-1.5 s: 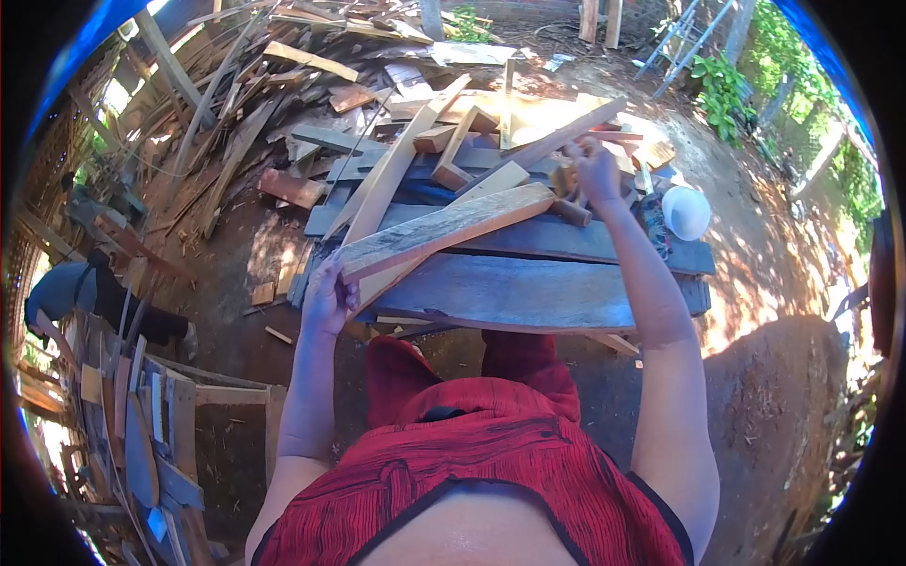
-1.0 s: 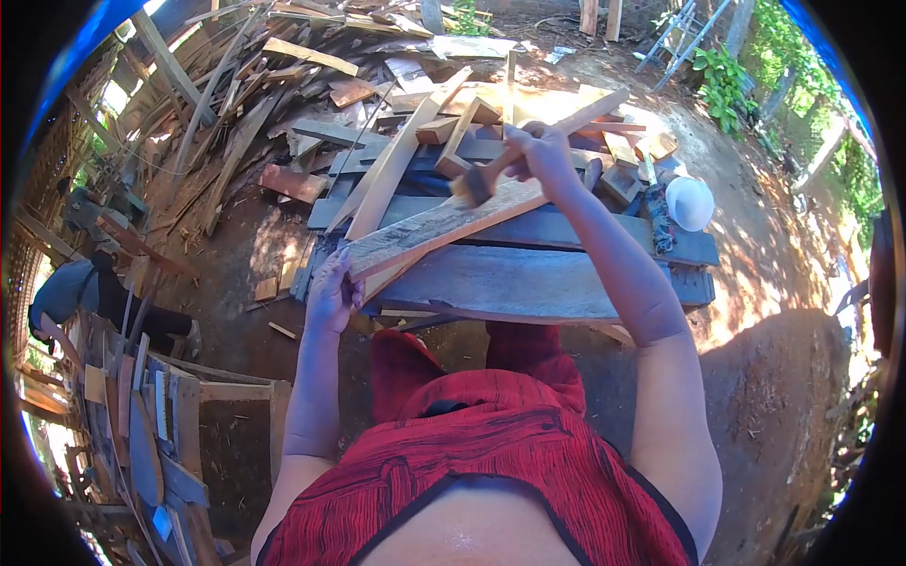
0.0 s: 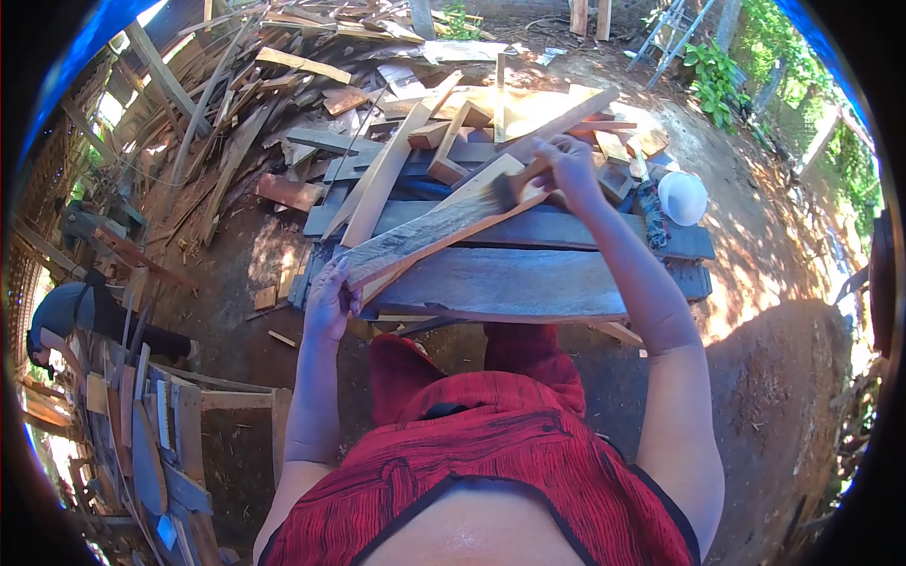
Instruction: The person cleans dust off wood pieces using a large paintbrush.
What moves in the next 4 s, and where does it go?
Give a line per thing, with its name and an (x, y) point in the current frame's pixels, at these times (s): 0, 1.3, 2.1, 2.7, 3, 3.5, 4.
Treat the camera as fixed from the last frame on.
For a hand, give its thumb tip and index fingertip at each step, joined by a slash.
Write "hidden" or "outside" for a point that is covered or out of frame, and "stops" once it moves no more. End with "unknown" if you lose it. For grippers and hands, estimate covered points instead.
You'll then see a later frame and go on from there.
large wooden-handled paintbrush: (527, 175) (522, 204) (607, 234) (607, 232) (607, 231) (604, 230) (598, 229)
wooden plank with a weathered grey face: (444, 228) (443, 229) (464, 242) (484, 231) stops
left hand: (341, 263)/(354, 262) (336, 262)/(350, 260) (366, 288)/(358, 273) (431, 278)/(428, 237) (427, 278)/(426, 236) (433, 277)/(424, 238) (440, 278)/(428, 240)
right hand: (538, 140)/(537, 155) (554, 181)/(544, 186) (593, 258)/(599, 242) (582, 258)/(589, 241) (578, 255)/(587, 238) (569, 262)/(587, 237) (610, 267)/(631, 249)

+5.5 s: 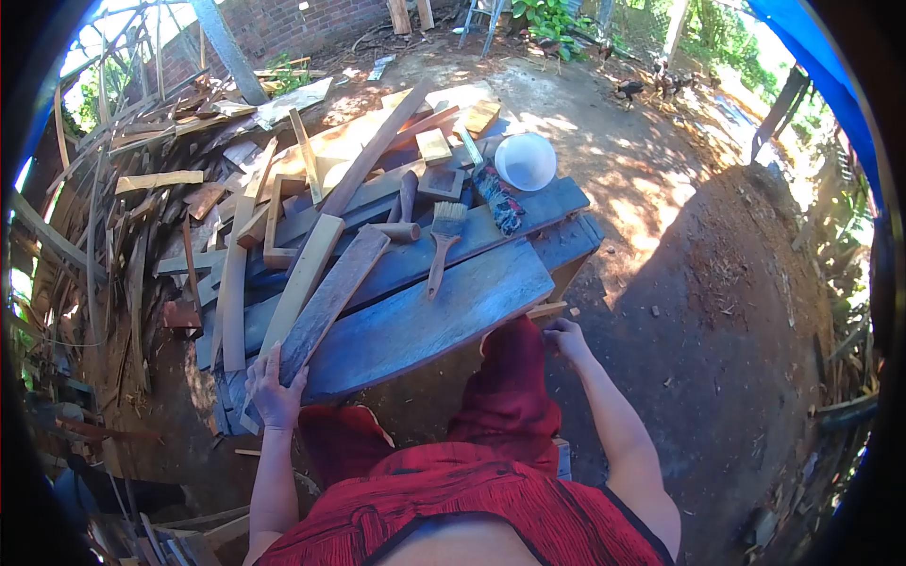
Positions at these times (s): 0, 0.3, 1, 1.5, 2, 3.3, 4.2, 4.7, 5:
right hand: (542, 333)/(539, 332) (527, 305)/(523, 305) (521, 292)/(518, 291) (521, 301)/(519, 299) (531, 307)/(529, 304) (529, 308)/(523, 308) (534, 310)/(528, 314) (537, 306)/(528, 312) (532, 305)/(523, 306)

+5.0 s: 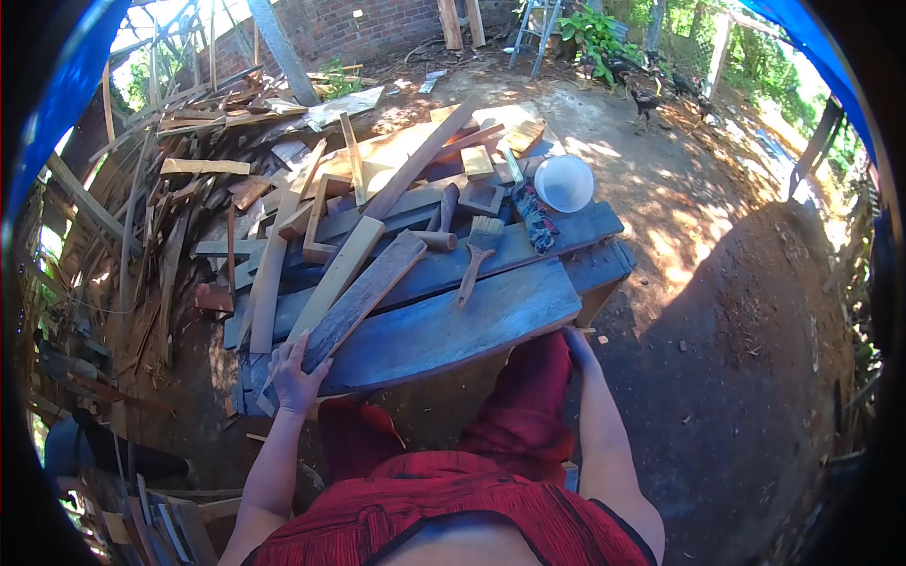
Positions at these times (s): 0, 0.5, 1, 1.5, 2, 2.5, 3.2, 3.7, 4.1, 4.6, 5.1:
large wooden-handled paintbrush: (477, 255) (477, 255) (477, 255) (477, 255) (477, 255) (477, 255) (486, 256) (492, 226) (412, 234) (386, 246) (278, 357)
wooden plank with a weathered grey face: (357, 301) (357, 301) (357, 301) (357, 301) (357, 301) (357, 301) (365, 317) (365, 314) (361, 322) (363, 326) (377, 312)
left hand: (328, 364)/(305, 333) (300, 365)/(289, 323) outside outside (190, 535)/(157, 528) (242, 424)/(216, 389) (280, 414)/(247, 388) (275, 412)/(252, 396) (262, 418)/(244, 403) (263, 422)/(245, 403) (272, 416)/(256, 402)
right hand: (559, 325)/(551, 326) (571, 337)/(562, 339) (513, 377)/(534, 348) (504, 380)/(521, 351) (500, 379)/(517, 351) (485, 338)/(482, 311) (458, 299)/(447, 280) (454, 233)/(464, 227) (369, 223)/(377, 232) (337, 248)/(344, 250) (247, 336)/(253, 340)

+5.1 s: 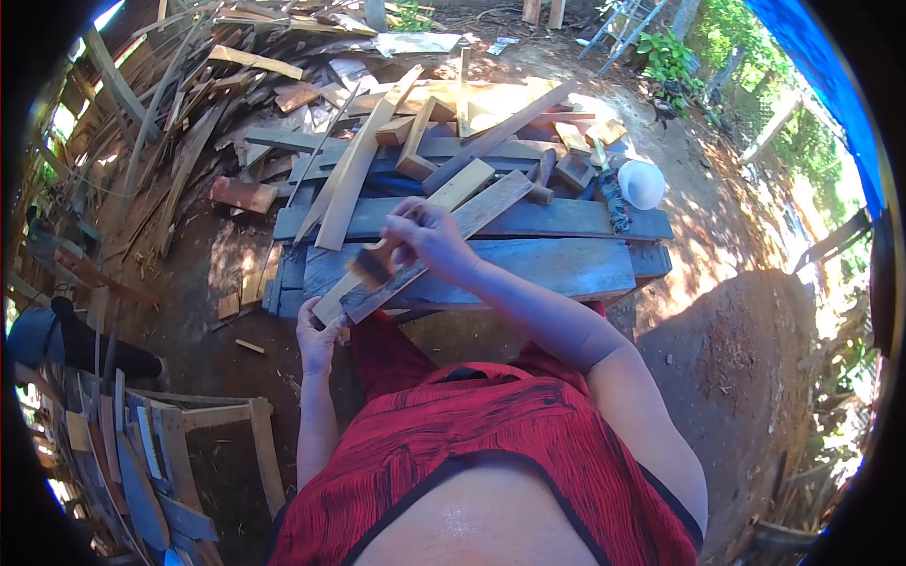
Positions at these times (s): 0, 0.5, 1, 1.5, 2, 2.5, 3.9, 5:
large wooden-handled paintbrush: (389, 252) (566, 176) (433, 252) (520, 184) (522, 174) (323, 277) (391, 229) (487, 199)
wooden plank with a weathered grey face: (439, 241) (439, 241) (450, 238) (440, 247) (423, 250) (415, 243) (427, 241) (414, 242)
left hand: (345, 316)/(324, 299) (363, 327)/(340, 292) (370, 320)/(348, 291) (378, 328)/(355, 295) (349, 333)/(328, 299) (342, 322)/(320, 286) stops
right hand: (391, 219)/(390, 225) (574, 162)/(572, 164) (421, 243)/(424, 244) (536, 162)/(533, 165) (512, 166)/(519, 167) (348, 235)/(346, 243) (401, 193)/(404, 195) (513, 172)/(513, 175)

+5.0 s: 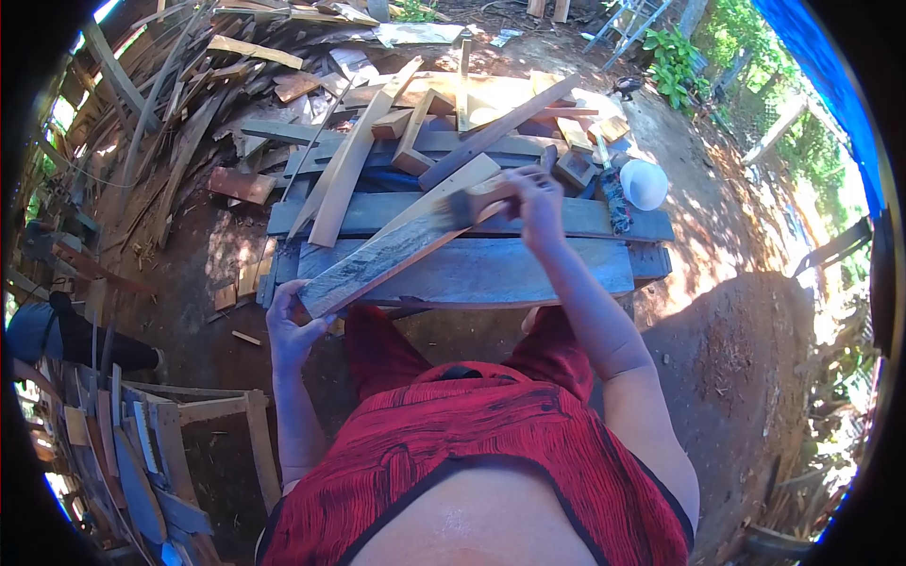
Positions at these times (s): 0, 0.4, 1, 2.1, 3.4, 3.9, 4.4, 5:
large wooden-handled paintbrush: (481, 201) (542, 186) (548, 192) (646, 188) (273, 273) (416, 201) (548, 161) (528, 169)
wooden plank with a weathered grey face: (403, 246) (408, 242) (420, 245) (420, 236) (376, 249) (381, 245) (398, 239) (398, 239)
left hand: (328, 318)/(310, 282) (325, 315)/(310, 284) (349, 310)/(343, 276) (297, 286)/(319, 289) (272, 274)/(300, 288) stops
right hand: (511, 172)/(510, 175) (547, 171)/(547, 176) (576, 180)/(570, 182) (656, 182)/(652, 181) (273, 219)/(280, 233) (443, 148)/(442, 160) (554, 135)/(555, 149) (545, 134)/(543, 147)

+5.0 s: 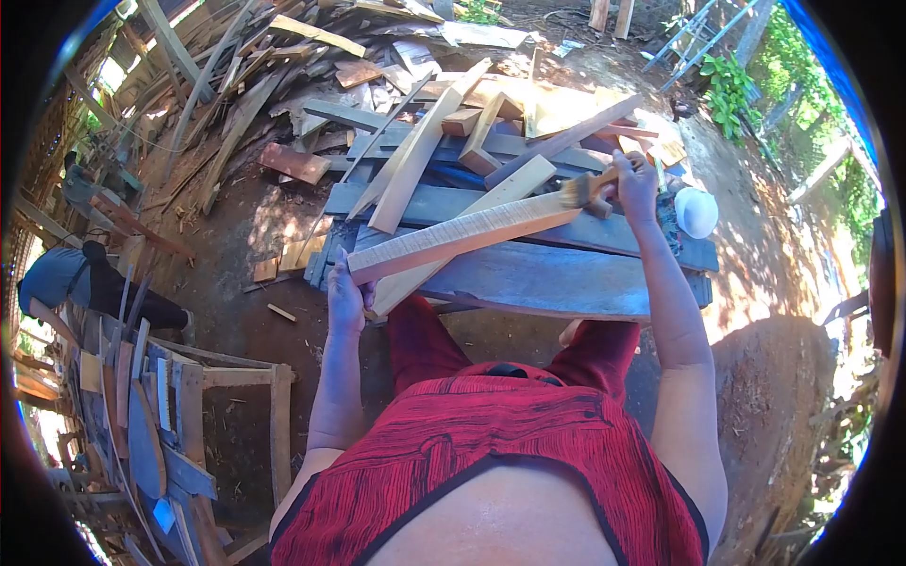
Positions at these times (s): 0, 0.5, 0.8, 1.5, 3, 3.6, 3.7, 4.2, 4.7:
large wooden-handled paintbrush: (597, 184) (472, 227) (402, 248) (593, 196) (446, 240) (599, 185) (585, 191) (545, 199) (452, 225)
left hand: (335, 252)/(366, 272) (336, 253)/(367, 272) (334, 260)/(366, 266) (346, 252)/(377, 271) (343, 252)/(374, 272) (380, 266)/(380, 263) (382, 271)/(381, 264) (386, 280)/(384, 268) (386, 282)/(384, 268)
right hand: (617, 152)/(613, 164) (466, 201)/(469, 210) (426, 205)/(420, 215) (594, 185)/(594, 189) (477, 220)/(468, 222) (601, 172)/(601, 177) (580, 176)/(582, 178) (537, 189)/(541, 190) (489, 179)/(481, 193)

